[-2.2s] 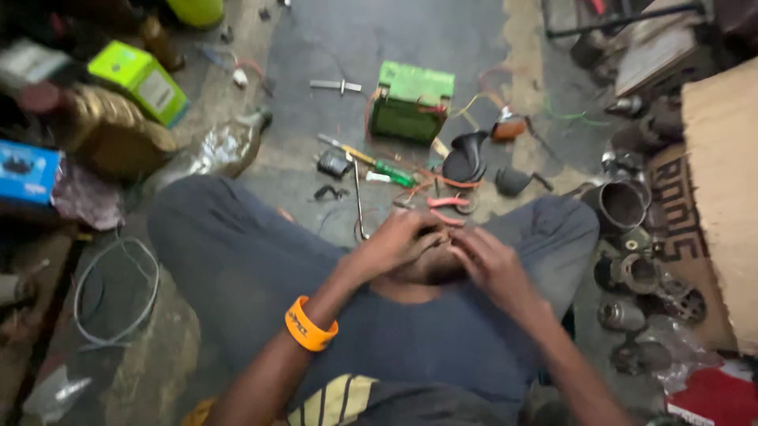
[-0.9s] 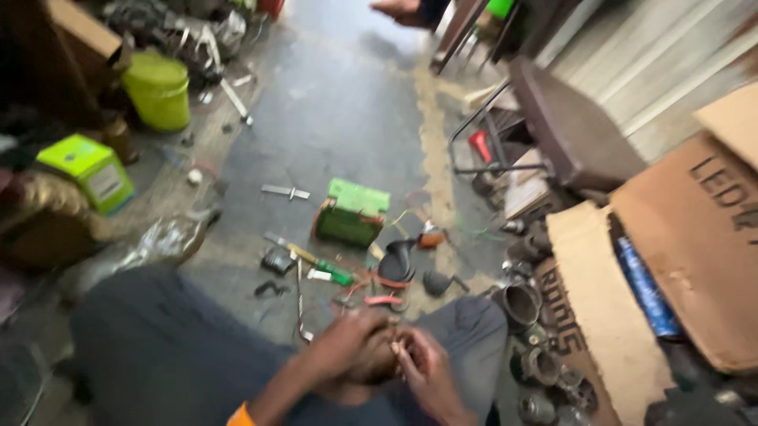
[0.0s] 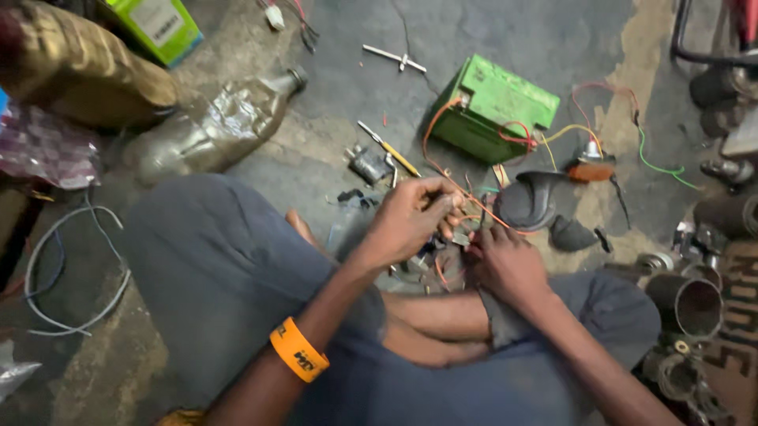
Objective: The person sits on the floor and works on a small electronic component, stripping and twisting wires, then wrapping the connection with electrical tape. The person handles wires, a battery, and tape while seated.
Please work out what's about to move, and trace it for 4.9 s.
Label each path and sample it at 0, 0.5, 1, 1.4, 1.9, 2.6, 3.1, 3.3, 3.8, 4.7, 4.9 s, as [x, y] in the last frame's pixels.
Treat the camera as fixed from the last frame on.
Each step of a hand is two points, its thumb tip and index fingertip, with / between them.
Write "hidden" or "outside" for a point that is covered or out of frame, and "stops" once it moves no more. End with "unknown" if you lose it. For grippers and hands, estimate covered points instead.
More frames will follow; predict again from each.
red-handled pliers: [467, 239] [483, 235] [504, 231] [510, 255] [493, 269] [515, 239] [516, 234] [514, 232] [503, 241] [513, 258] [513, 263]
thin blue wire: [361, 219] [344, 231] [352, 228] [345, 225] [337, 221] [344, 217] [351, 222] [352, 225] [355, 226] [360, 228] [361, 234]
black turn indicator with clear lens: hidden [417, 263] [444, 283] hidden hidden hidden [446, 272] [445, 282] [450, 284] [459, 287] [456, 302]
left hand: [459, 200]/[463, 208] [457, 202]/[462, 217] [472, 223]/[479, 238] [473, 219]/[471, 210] [479, 230]/[477, 219] [474, 218]/[478, 220] [474, 227]/[481, 238] [476, 230]/[482, 243] [478, 225]/[482, 223] [487, 247]/[494, 257] [486, 254]/[491, 268]
right hand: [476, 259]/[488, 241] [519, 254]/[517, 218] [513, 238]/[508, 210] [527, 263]/[495, 240] [510, 298]/[482, 282] [528, 263]/[520, 217] [527, 236]/[528, 194] [526, 231]/[524, 191] [506, 258]/[508, 235] [522, 270]/[518, 229] [535, 268]/[527, 231]

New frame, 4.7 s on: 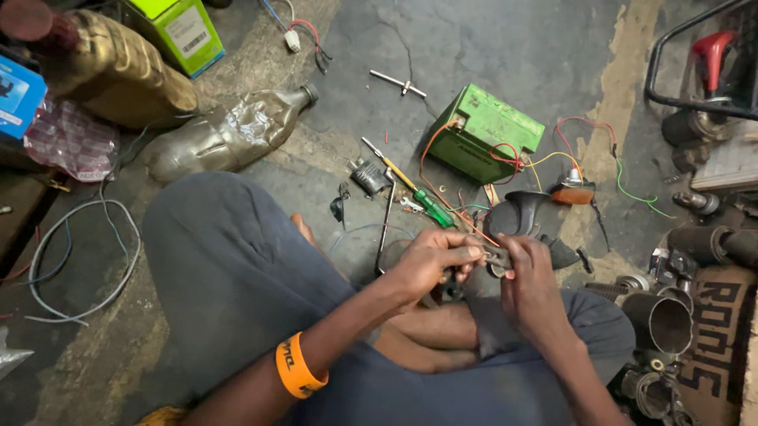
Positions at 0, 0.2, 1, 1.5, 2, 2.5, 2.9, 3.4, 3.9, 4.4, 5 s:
red-handled pliers: [501, 259] [501, 265] [500, 285] [490, 242] hidden hidden hidden hidden hidden hidden [480, 275]
thin blue wire: [358, 228] [359, 234] [361, 203] [380, 211] [382, 231] [397, 232] [388, 227] [382, 217] [379, 215] [373, 209] [353, 202]
black turn indicator with clear lens: [450, 288] [448, 301] [395, 255] [422, 264] [448, 274] [476, 283] [467, 280] [445, 279] [445, 277] [446, 277] [464, 245]
left hand: [477, 250]/[483, 259] [476, 255]/[480, 268] [478, 255]/[478, 247] [475, 258]/[482, 238] [484, 262]/[491, 235] [480, 247]/[480, 236] [474, 243]/[463, 234] [467, 241]/[448, 252] [448, 249]/[438, 265] [451, 252]/[443, 259] [424, 230]/[413, 230]
right hand: [509, 274]/[505, 233] [521, 272]/[514, 235] [502, 308]/[499, 290] [504, 257]/[508, 241] [458, 256]/[456, 228] [480, 260]/[482, 240] [470, 253]/[473, 241] [461, 261]/[472, 256] [464, 262]/[468, 251] [462, 261]/[468, 250] [572, 267]/[572, 258]

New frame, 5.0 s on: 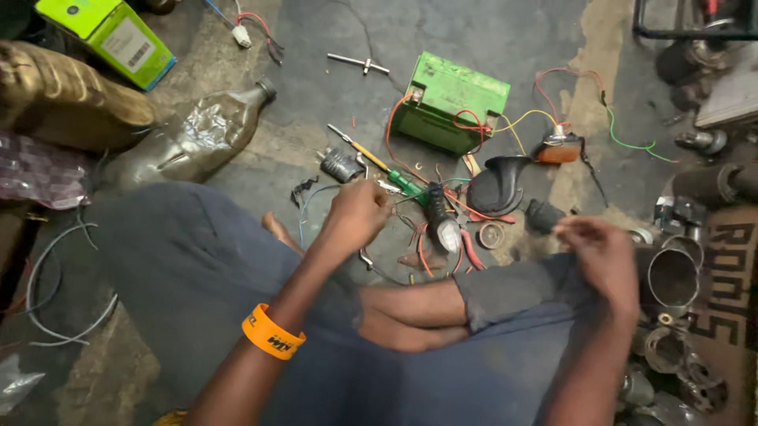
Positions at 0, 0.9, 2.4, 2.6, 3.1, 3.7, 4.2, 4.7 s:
black turn indicator with clear lens: [443, 222] [443, 222] [186, 409] [120, 422] hidden hidden hidden hidden
left hand: [391, 211]/[382, 212] [341, 220]/[321, 188] outside outside outside outside outside outside
right hand: [559, 228]/[558, 218] [506, 225]/[511, 214] outside outside outside outside outside [18, 326]/[1, 306]

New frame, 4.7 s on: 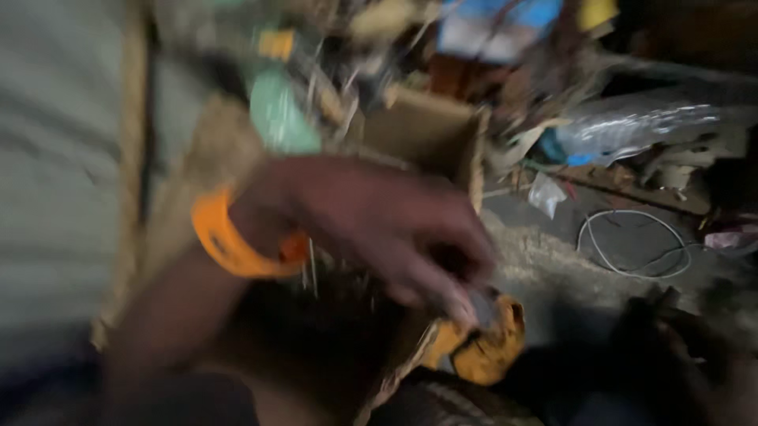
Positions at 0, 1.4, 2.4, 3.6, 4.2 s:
black electrical tape roll: [483, 310] outside outside outside outside
left hand: [450, 308]/[417, 296] outside outside outside outside
right hand: [665, 331]/[667, 315] outside outside outside outside

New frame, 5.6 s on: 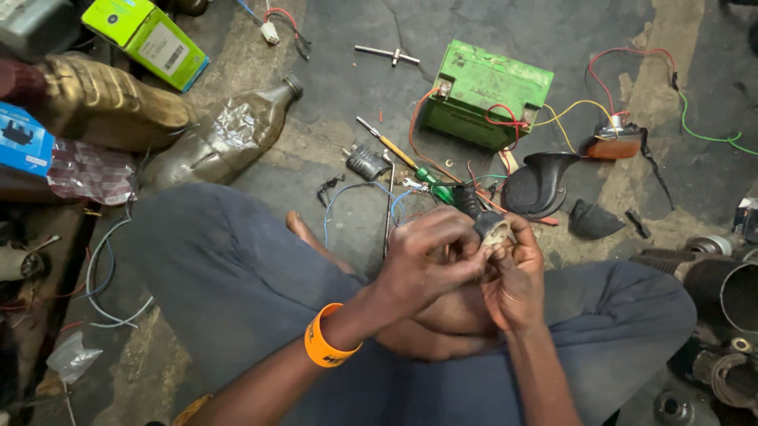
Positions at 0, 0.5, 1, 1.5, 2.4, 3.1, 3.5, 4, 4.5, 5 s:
black electrical tape roll: [494, 231] [487, 246] [472, 242] [462, 243] [456, 253] [464, 265] [466, 265] [599, 209] [455, 206] [457, 209]
left hand: [483, 256]/[466, 247] [469, 255]/[472, 226] [451, 241]/[454, 226] [444, 249]/[436, 233] [446, 248]/[443, 237] [453, 261]/[448, 248] [462, 264]/[452, 247] [390, 161]/[384, 156] [419, 196]/[419, 197] [421, 211]/[406, 219]
right hand: [498, 247]/[504, 218] [518, 253]/[503, 245] [485, 263]/[486, 255] [473, 267]/[472, 257] [457, 280]/[461, 268] [472, 289]/[467, 278] [476, 294]/[472, 279] [635, 222]/[611, 215] [430, 219]/[452, 210] [441, 218]/[458, 213]

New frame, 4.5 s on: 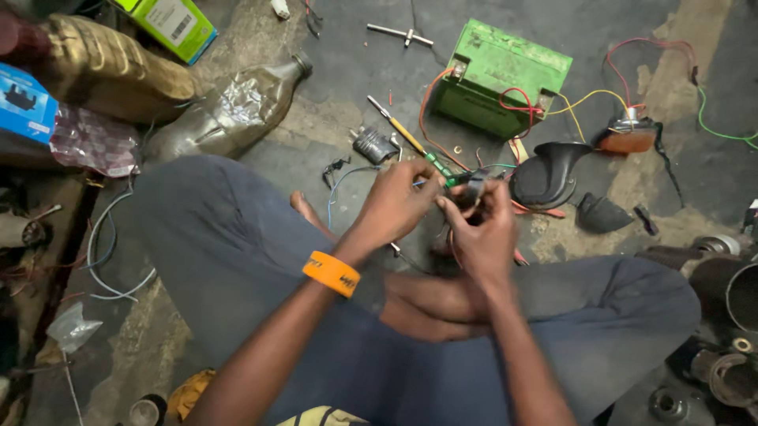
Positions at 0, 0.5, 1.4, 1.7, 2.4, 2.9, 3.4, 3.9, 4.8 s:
black electrical tape roll: [471, 192] [473, 194] [423, 207] [422, 201] [424, 205] [431, 210] [450, 185] [459, 189] [463, 192]
thin blue wire: [349, 173] [347, 174] [343, 181] [343, 179] [341, 183] [342, 187] [346, 197] [353, 190] [355, 199]
left hand: [435, 179]/[434, 181] [435, 197]/[419, 204] [412, 193]/[411, 170] [413, 192]/[411, 176] [418, 186]/[417, 178] [420, 183]/[419, 175] [425, 198]/[428, 191] [422, 201]/[421, 191] [432, 201]/[432, 189]
right hand: [445, 203]/[468, 195] [456, 204]/[474, 199] [422, 215]/[417, 205] [427, 212]/[420, 201] [431, 216]/[426, 201] [445, 219]/[436, 215] [456, 196]/[475, 170] [444, 175]/[441, 173] [446, 185]/[444, 176]

